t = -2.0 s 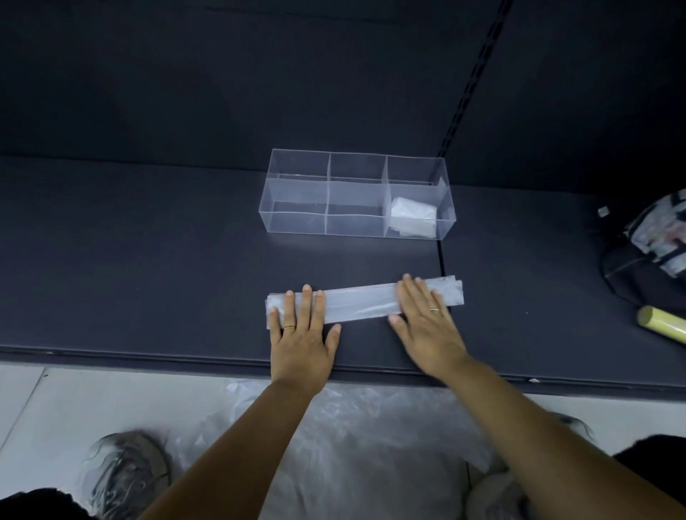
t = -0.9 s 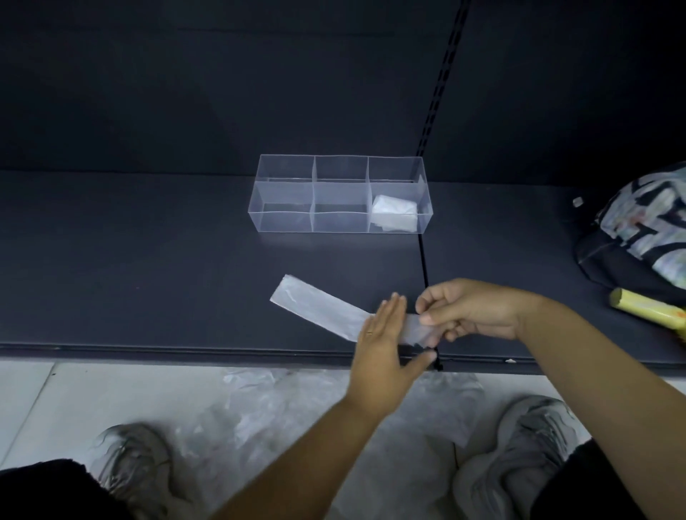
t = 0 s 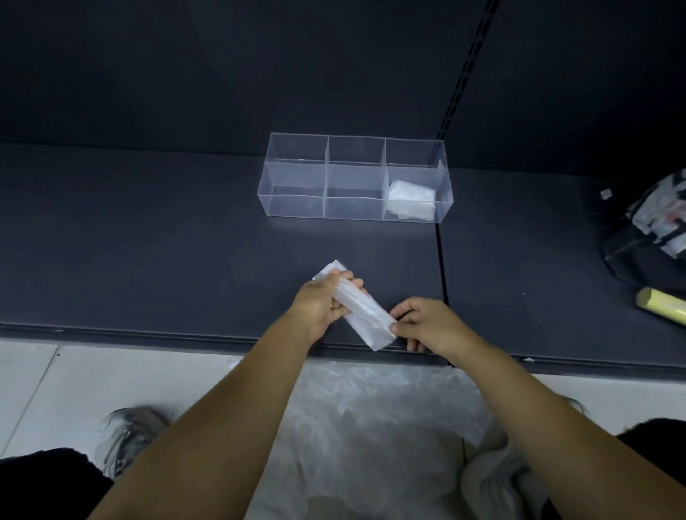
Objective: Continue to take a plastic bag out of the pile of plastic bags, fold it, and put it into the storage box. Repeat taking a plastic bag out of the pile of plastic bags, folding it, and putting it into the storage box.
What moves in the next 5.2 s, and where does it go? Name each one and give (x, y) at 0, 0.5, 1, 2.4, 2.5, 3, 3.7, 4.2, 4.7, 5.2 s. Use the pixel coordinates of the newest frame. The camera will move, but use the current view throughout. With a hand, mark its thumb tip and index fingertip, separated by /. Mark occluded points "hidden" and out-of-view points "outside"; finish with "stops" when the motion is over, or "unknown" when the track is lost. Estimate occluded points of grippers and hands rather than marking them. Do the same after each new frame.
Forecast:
translucent plastic bag: (357, 307) (355, 300) (354, 301) (357, 307) (356, 306) (353, 303) (382, 245) (413, 199) stops
left hand: (338, 270)/(354, 277) (371, 325)/(380, 340) (402, 355)/(388, 321) (349, 306)/(353, 279) (351, 308)/(347, 275) (363, 321)/(338, 273) (369, 234)/(370, 231) (366, 229)/(355, 187) (313, 314)/(293, 281) (312, 342)/(290, 302)
right hand: (391, 329)/(391, 320) (389, 329)/(392, 320) (388, 329)/(392, 320) (359, 300)/(359, 300) (361, 299)/(360, 298) (382, 293)/(380, 295) (391, 239)/(393, 229) (433, 188)/(429, 188) (371, 295)/(383, 304) (413, 413)/(424, 423)

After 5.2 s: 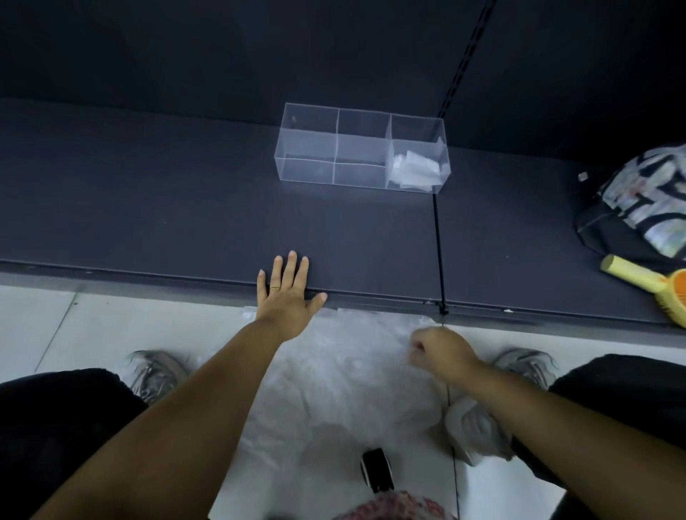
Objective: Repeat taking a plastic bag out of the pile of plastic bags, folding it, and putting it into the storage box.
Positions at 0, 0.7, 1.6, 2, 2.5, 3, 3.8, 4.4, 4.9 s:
translucent plastic bag: hidden (381, 273) (384, 286) (402, 286) (380, 312) (336, 313) (350, 225) (341, 206) (328, 224)
left hand: (322, 290)/(302, 256) (335, 229)/(334, 239) (346, 255)/(351, 247) (328, 245)/(318, 280) (361, 236)/(362, 244) (262, 235)/(265, 261) (276, 216)/(281, 239) (317, 167)/(318, 189) (289, 233)/(298, 249)
right hand: (409, 353)/(419, 359) (410, 234)/(405, 249) (432, 291)/(419, 249) (453, 231)/(445, 244) (397, 277)/(397, 271) (426, 309)/(423, 314) (442, 206)/(450, 199) (327, 215)/(336, 197) (336, 244)/(340, 244)

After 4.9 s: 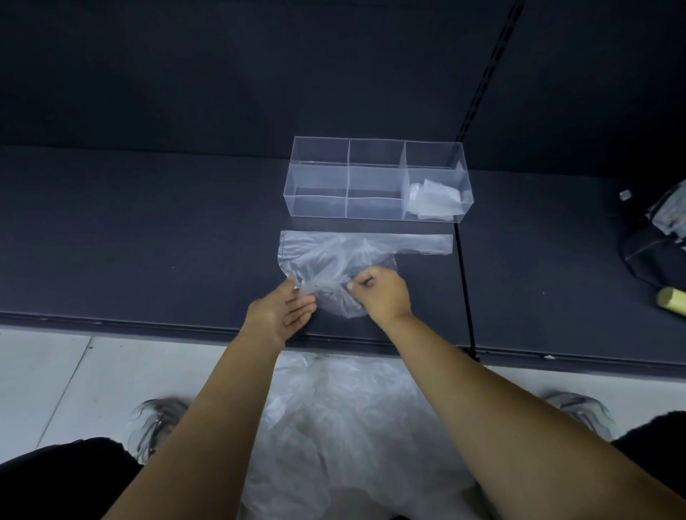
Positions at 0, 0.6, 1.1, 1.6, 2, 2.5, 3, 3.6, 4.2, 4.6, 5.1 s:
translucent plastic bag: (341, 265) (356, 287) (357, 290) (355, 292) (353, 294) (358, 301) (360, 295) (365, 298) (362, 304) (353, 302) (359, 302)
left hand: (299, 277)/(309, 294) (304, 330)/(303, 320) (321, 349)/(315, 346) (306, 343)/(307, 346) (298, 340)/(298, 345) (297, 337)/(298, 341) (300, 335)/(299, 337) (309, 345)/(308, 343) (310, 359)/(303, 356) (307, 339)/(299, 353) (285, 331)/(277, 336)
right hand: (350, 285)/(355, 285) (510, 308)/(505, 309) (455, 322)/(456, 319) (456, 325)/(451, 299) (454, 342)/(446, 330) (458, 377)/(425, 347) (479, 311)/(477, 293) (485, 324)/(488, 314) (510, 333)/(515, 321) (334, 307)/(340, 275) (395, 302)/(418, 272)

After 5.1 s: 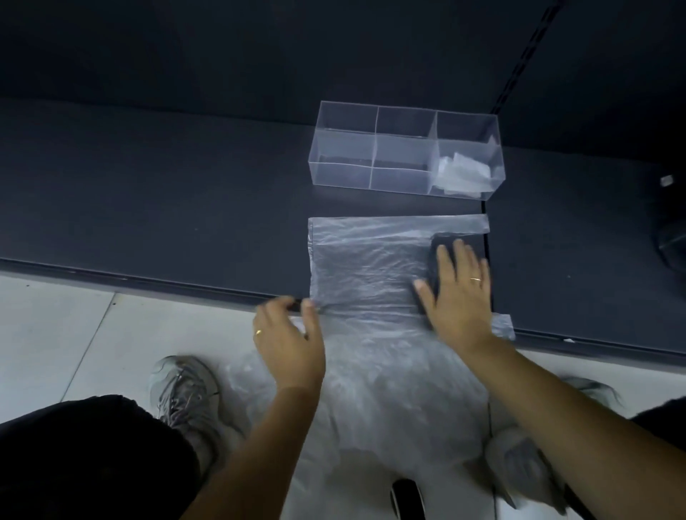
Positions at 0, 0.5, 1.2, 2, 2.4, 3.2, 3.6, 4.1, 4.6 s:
translucent plastic bag: (381, 274) (382, 272) (385, 240) (385, 256) (387, 254) (388, 260) (388, 257) (397, 258) (400, 257)
left hand: (308, 297)/(298, 302) (326, 323)/(335, 313) (303, 212)/(307, 236) (318, 274)/(310, 279) (321, 256)/(333, 227) (359, 279)/(318, 244) (391, 295)/(377, 256) (374, 280)/(384, 266) (314, 258)/(319, 258)
right hand: (417, 277)/(442, 248) (451, 323)/(451, 325) (470, 219)/(478, 235) (469, 221)/(477, 239) (425, 217)/(427, 205) (448, 242)/(463, 216) (429, 275)/(432, 279) (403, 295)/(401, 267) (435, 250)/(434, 264)

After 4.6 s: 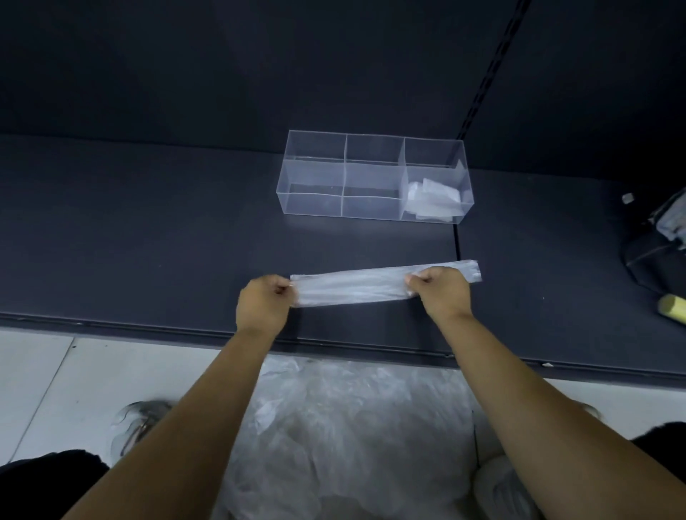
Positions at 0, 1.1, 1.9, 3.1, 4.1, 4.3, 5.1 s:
translucent plastic bag: (373, 285) (382, 281) (410, 320) (384, 313) (383, 292) (381, 293) (395, 214)
left hand: (285, 290)/(290, 290) (368, 313)/(350, 275) (440, 321)/(453, 315) (397, 378)/(394, 324) (378, 284)/(383, 269) (384, 307)/(372, 267) (383, 212)/(382, 212)
right hand: (409, 276)/(408, 291) (445, 266)/(446, 256) (451, 276)/(446, 289) (411, 344)/(413, 333) (392, 297)/(391, 296) (392, 297)/(393, 294) (438, 211)/(440, 213)

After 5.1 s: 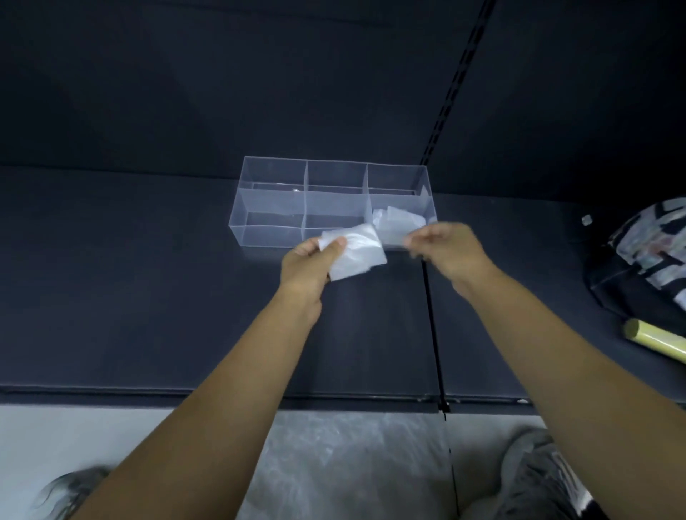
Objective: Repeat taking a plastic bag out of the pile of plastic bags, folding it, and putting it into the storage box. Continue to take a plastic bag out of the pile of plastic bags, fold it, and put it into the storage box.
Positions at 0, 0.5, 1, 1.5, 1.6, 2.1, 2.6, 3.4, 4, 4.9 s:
translucent plastic bag: (355, 251) (392, 221) (401, 227) (393, 221) (392, 218) (395, 222) stops
translucent plastic bag: hidden hidden hidden hidden hidden hidden (355, 414) (348, 256) (316, 319) (281, 343)
left hand: (345, 245)/(343, 245) (354, 239)/(356, 236) (358, 319)/(334, 284) (325, 352)/(306, 315) (298, 364)/(276, 326) (276, 383)/(256, 337) (285, 356)/(338, 355) (304, 130)/(301, 198) (245, 224)/(255, 260) (250, 269)/(257, 285)
right hand: (403, 243)/(404, 245) (401, 214)/(406, 223) (424, 218)/(436, 202) (389, 228)/(398, 244) (390, 230)/(400, 229) outside/(328, 496) (357, 351)/(360, 385) (375, 216)/(423, 180) (385, 250)/(397, 273) (388, 294)/(384, 296)

